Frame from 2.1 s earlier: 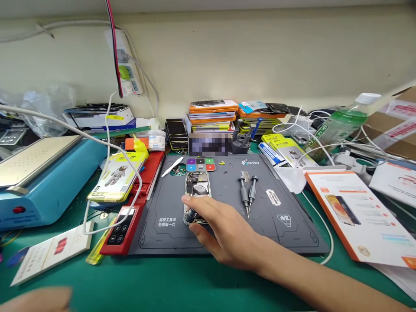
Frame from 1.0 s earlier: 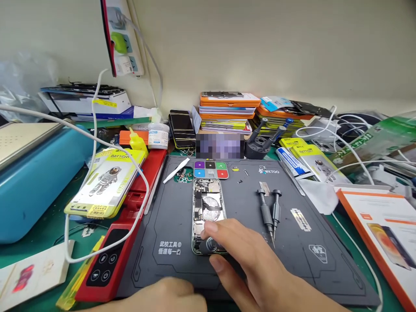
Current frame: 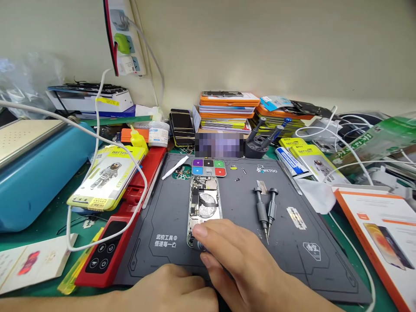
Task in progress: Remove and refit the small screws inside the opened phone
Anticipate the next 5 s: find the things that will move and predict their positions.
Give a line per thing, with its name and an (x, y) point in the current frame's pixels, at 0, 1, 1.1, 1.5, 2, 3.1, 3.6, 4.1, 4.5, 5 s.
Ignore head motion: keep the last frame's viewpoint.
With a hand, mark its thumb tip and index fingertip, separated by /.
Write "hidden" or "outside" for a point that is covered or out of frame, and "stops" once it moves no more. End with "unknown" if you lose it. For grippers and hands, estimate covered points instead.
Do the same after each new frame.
gray precision screwdriver: (200, 245) (200, 245) (202, 241) (248, 210) (248, 218) (246, 219) (244, 213) (246, 216) stops
right hand: (215, 253)/(194, 232) (210, 249)/(188, 231) (213, 247)/(195, 225) (249, 217)/(269, 179) (248, 222)/(269, 190) (245, 225)/(264, 187) (244, 217)/(257, 179) (245, 221)/(263, 183) (246, 219)/(262, 181) (244, 222)/(265, 185)

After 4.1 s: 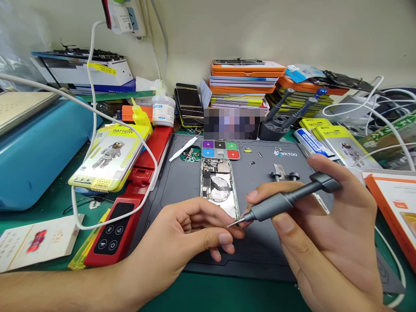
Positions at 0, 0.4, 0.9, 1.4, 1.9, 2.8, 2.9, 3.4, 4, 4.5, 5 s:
gray precision screwdriver: (284, 202) (283, 201) (285, 204) (277, 200) (269, 191) (226, 210) (226, 211) (216, 213) (213, 219) (216, 221) (216, 221)
left hand: (241, 232)/(236, 225) (240, 229)/(232, 230) (240, 230)/(236, 233) (240, 231)/(234, 233) (241, 238)/(246, 220) outside outside outside outside outside outside
right hand: (278, 207)/(315, 160) (279, 206)/(312, 159) (275, 209)/(321, 163) (273, 207)/(302, 159) (272, 190)/(279, 150) (227, 223)/(231, 182) (226, 227)/(229, 186) (225, 230)/(218, 190) (236, 226)/(210, 191) (236, 225)/(211, 193) (227, 231)/(204, 200)

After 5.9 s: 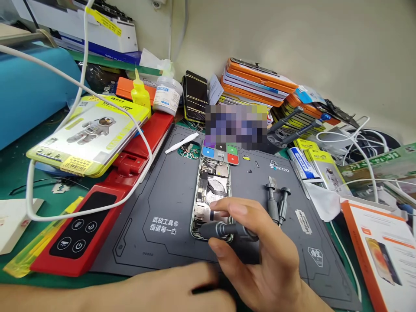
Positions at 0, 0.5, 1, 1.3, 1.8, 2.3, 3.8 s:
gray precision screwdriver: (224, 231) (226, 226) (223, 226) (254, 207) (287, 233) (234, 221) (222, 234)
right hand: (223, 236)/(227, 204) (236, 244)/(242, 206) (223, 244)/(242, 208) (253, 217)/(280, 170) (295, 234)/(324, 179) (233, 234)/(260, 197) (226, 251)/(241, 217)

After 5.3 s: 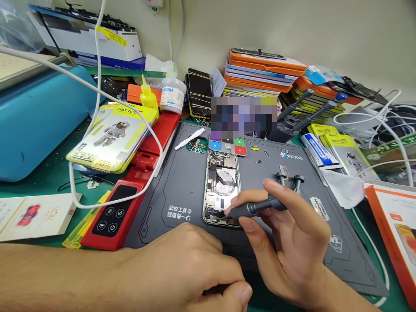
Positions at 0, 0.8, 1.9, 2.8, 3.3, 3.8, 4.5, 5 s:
gray precision screwdriver: (254, 208) (248, 207) (239, 214) (264, 202) (302, 218) (304, 194) (267, 212) (262, 214)
left hand: (244, 289)/outside (246, 300)/(221, 308) (249, 303)/outside (247, 270)/(255, 308) (254, 258)/(263, 280) (240, 262)/(245, 294) (239, 275)/(237, 305) (243, 278)/(239, 311)
right hand: (246, 222)/(269, 184) (243, 221)/(258, 184) (247, 226)/(247, 198) (261, 212)/(284, 168) (306, 216)/(330, 166) (300, 201)/(340, 162) (263, 223)/(277, 188) (252, 218)/(256, 194)

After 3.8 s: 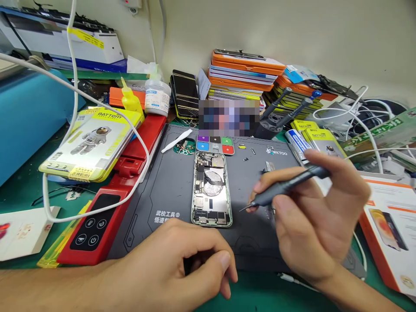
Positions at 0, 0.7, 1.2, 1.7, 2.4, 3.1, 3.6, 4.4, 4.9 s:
gray precision screwdriver: (281, 189) (249, 209) (244, 211) (243, 216) (245, 211) (262, 191) (254, 194) (260, 199) (253, 195)
left hand: (227, 261)/(233, 293) (227, 274)/(225, 305) (231, 276)/(226, 310) (232, 281)/(229, 311) (226, 253)/(234, 280) (242, 287)/(252, 288) (226, 265)/(235, 293) (224, 271)/(233, 297) (226, 275)/(234, 300)
right hand: (279, 196)/(308, 156) (249, 220)/(253, 185) (238, 216)/(234, 193) (255, 225)/(234, 202) (255, 221)/(242, 188) (259, 193)/(276, 155) (246, 205)/(250, 169) (251, 209)/(261, 176) (247, 205)/(254, 169)

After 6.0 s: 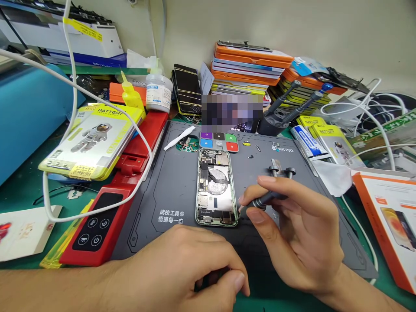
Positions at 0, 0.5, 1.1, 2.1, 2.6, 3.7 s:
gray precision screwdriver: (263, 200) (251, 214) (261, 201) (253, 214) (271, 207) (285, 199)
left hand: (235, 276)/(242, 301) (234, 274)/(247, 298) (236, 277)/(243, 304) (240, 264)/(246, 301) (243, 254)/(254, 267) (247, 243)/(261, 251)
right hand: (252, 209)/(263, 173) (265, 222)/(240, 194) (252, 210)/(259, 176) (261, 212)/(251, 186) (260, 210)/(283, 170) (293, 191)/(303, 150)

